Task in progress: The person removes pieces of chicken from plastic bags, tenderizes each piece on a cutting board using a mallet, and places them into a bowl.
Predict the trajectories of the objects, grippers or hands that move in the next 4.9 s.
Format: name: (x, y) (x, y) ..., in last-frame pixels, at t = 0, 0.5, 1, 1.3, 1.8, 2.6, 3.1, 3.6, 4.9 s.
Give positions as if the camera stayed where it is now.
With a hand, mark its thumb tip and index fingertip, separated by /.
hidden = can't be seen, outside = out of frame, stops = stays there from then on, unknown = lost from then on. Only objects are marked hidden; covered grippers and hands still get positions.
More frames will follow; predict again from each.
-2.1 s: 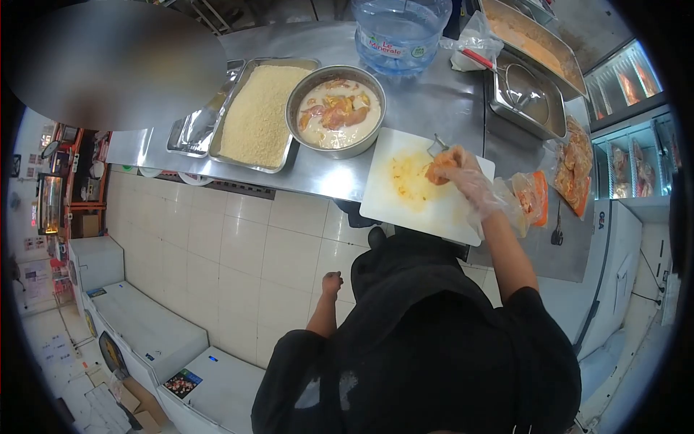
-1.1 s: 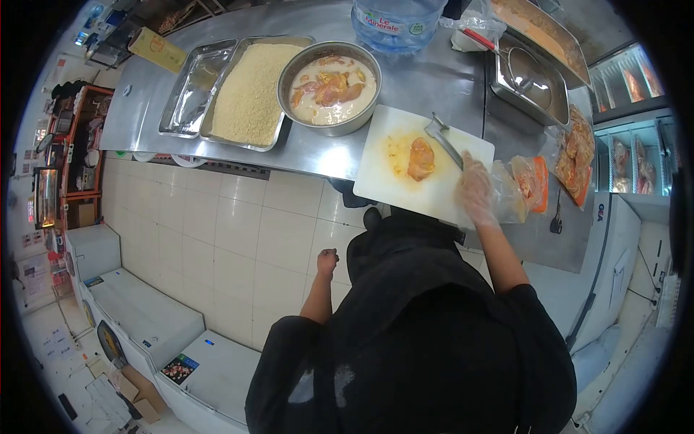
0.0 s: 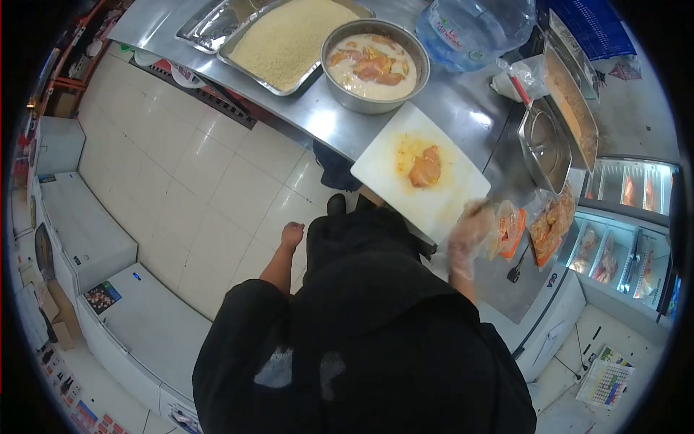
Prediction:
metal meat mallet: (477, 208) (469, 186) (437, 193) (437, 191) (462, 187) (462, 196) (462, 196) (462, 196) hidden
orange marinated chicken piece: (425, 167) (425, 167) (425, 167) (425, 167) (425, 167) (385, 69) (385, 60) stops
left hand: (302, 226)/(300, 228) (305, 225)/(302, 226) (300, 226)/(297, 228) (304, 219)/(301, 221) (302, 225)/(300, 228) (283, 251)/(282, 245) (296, 242)/(297, 237) (296, 225)/(296, 227) (293, 235)/(293, 237)
right hand: (465, 207)/(463, 202) (454, 217)/(455, 214) (442, 234)/(444, 236) (444, 233)/(445, 236) (463, 220)/(465, 222) (441, 92)/(436, 85) (504, 235)/(505, 235) (514, 219)/(517, 217) (453, 160)/(452, 154)

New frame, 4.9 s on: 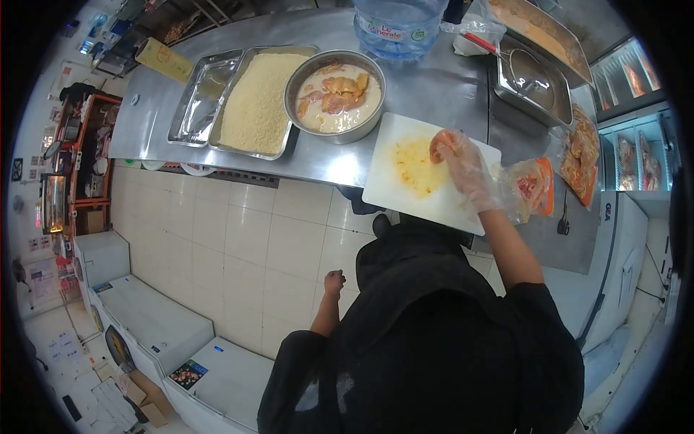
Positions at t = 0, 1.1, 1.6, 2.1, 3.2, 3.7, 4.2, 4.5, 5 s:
metal meat mallet: hidden (446, 152) (446, 172) (473, 187) hidden (476, 178) stops
pink raw chicken piece: (440, 146) (423, 170) (423, 170) (423, 170) (389, 153) (337, 99) stops
left hand: (341, 270)/(342, 272) (343, 264)/(344, 267) (346, 262)/(346, 266) (346, 264)/(346, 267) (344, 272)/(345, 275) (351, 277)/(349, 274) (341, 234)/(342, 234) (338, 258)/(339, 259) (346, 263)/(343, 266)
right hand: (438, 151)/(437, 144) (462, 181)/(458, 191) (460, 195)/(466, 201) (462, 208)/(460, 219) (383, 134)/(384, 131) (510, 196)/(519, 194) (527, 187)/(532, 187) (529, 178)/(534, 171) (552, 175)/(552, 169)

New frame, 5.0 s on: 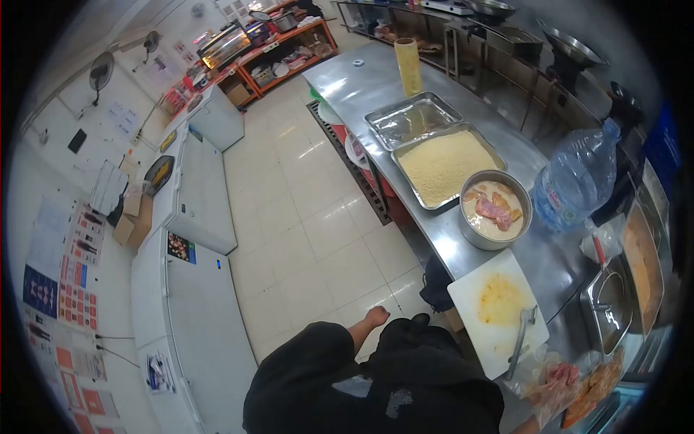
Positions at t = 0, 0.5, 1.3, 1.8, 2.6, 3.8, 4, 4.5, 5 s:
metal meat mallet: (520, 340) (529, 332) (544, 318) (526, 309) (533, 311) (521, 336) stops
pink raw chicken piece: (561, 379) (527, 307) (508, 301) (508, 301) (508, 301) (503, 304) (498, 307) (501, 212) (501, 212)
left hand: (389, 314)/(383, 315) (371, 342)/(371, 339) (389, 314)/(388, 315) (374, 339)/(372, 342) (375, 339)/(374, 341) (377, 329)/(376, 331) (377, 327)/(376, 328) (370, 331)/(372, 328) (394, 317)/(393, 317)
right hand: (568, 370)/(571, 366) (536, 302)/(534, 298) (535, 339)/(538, 336) (520, 328)/(518, 327) (525, 328)/(517, 335) (517, 304)/(524, 297) (506, 297)/(510, 299) (540, 303)/(546, 300) (541, 363)/(548, 361)

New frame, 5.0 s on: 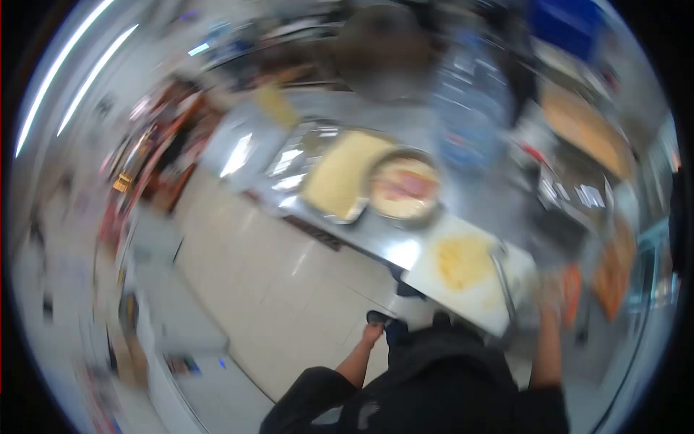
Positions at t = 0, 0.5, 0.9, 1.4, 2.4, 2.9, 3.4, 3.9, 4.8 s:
metal meat mallet: (504, 284) (504, 284) (504, 284) (504, 284) (504, 284) (517, 224) (493, 256) (500, 240) hidden
open clear and orange plastic bag: (558, 295) (556, 297) (580, 287) (581, 290) (551, 270) stops
pink raw chicken piece: hidden hidden hidden (605, 291) (463, 260) stops
left hand: (380, 328)/(380, 328) (379, 348)/(374, 351) (378, 336)/(375, 339) (376, 342)/(373, 341) (374, 346)/(373, 348) (379, 334)/(379, 335) (374, 356)/(373, 352) (378, 343)/(379, 346) (376, 351)/(375, 348)
right hand: (540, 285)/(547, 278) (545, 295)/(551, 292) (571, 281)/(575, 276) (621, 288)/(624, 284) (482, 286)/(483, 278) (524, 268)/(524, 259) (494, 284)/(491, 281) (491, 290)/(490, 292) (474, 267)/(475, 262)

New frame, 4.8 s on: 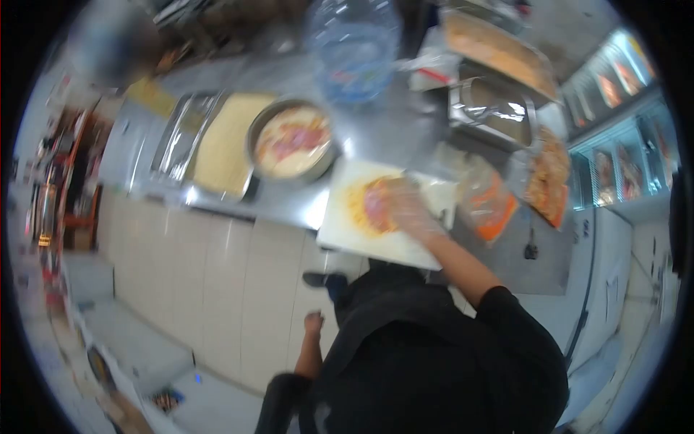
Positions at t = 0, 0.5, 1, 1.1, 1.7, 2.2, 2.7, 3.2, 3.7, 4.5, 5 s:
metal meat mallet: hidden hidden hidden (418, 207) (418, 207) (418, 207) (418, 207) (418, 207) (418, 207) (418, 207) (437, 184)
open clear and orange plastic bag: (484, 196) (484, 196) (484, 196) (484, 196) (475, 195) (487, 221) (490, 225) (509, 219) (550, 220) (507, 204) (507, 204)
pink raw chicken piece: (378, 204) (369, 205) (298, 133) stops
wide raw chicken piece: hidden hidden hidden hidden hidden hidden hidden hidden (502, 237) (396, 200) (376, 204)
left hand: (322, 317)/(320, 313) (321, 313)/(324, 316) (323, 313)/(322, 313) (324, 319)/(322, 317) (312, 303)/(310, 300) (316, 312)/(314, 309) (318, 311)/(314, 307) (312, 315)/(308, 311) (315, 304)/(316, 301) (316, 306)/(318, 307) (321, 313)/(322, 313)
right hand: (391, 209)/(391, 203) (356, 198)/(357, 192) (389, 186)/(393, 178) (430, 198)/(432, 193) (481, 196)/(480, 191) (488, 221)/(490, 215) (505, 218)/(508, 215) (520, 212)/(520, 210) (570, 222)/(570, 214) (406, 200)/(405, 190) (437, 212)/(444, 207)

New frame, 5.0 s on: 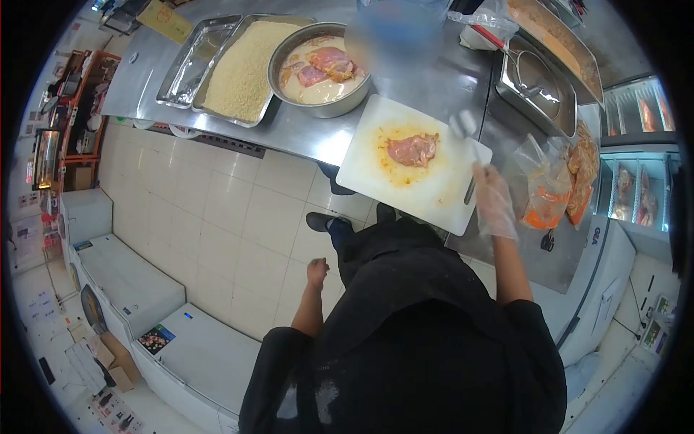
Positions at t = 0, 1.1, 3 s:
metal meat mallet: (473, 145) (417, 164) (462, 172)
left hand: (325, 260)/(325, 261) (326, 263)/(326, 265) (300, 216)/(299, 210)
right hand: (477, 175)/(484, 171) (436, 185)/(438, 189) (549, 171)/(551, 172)

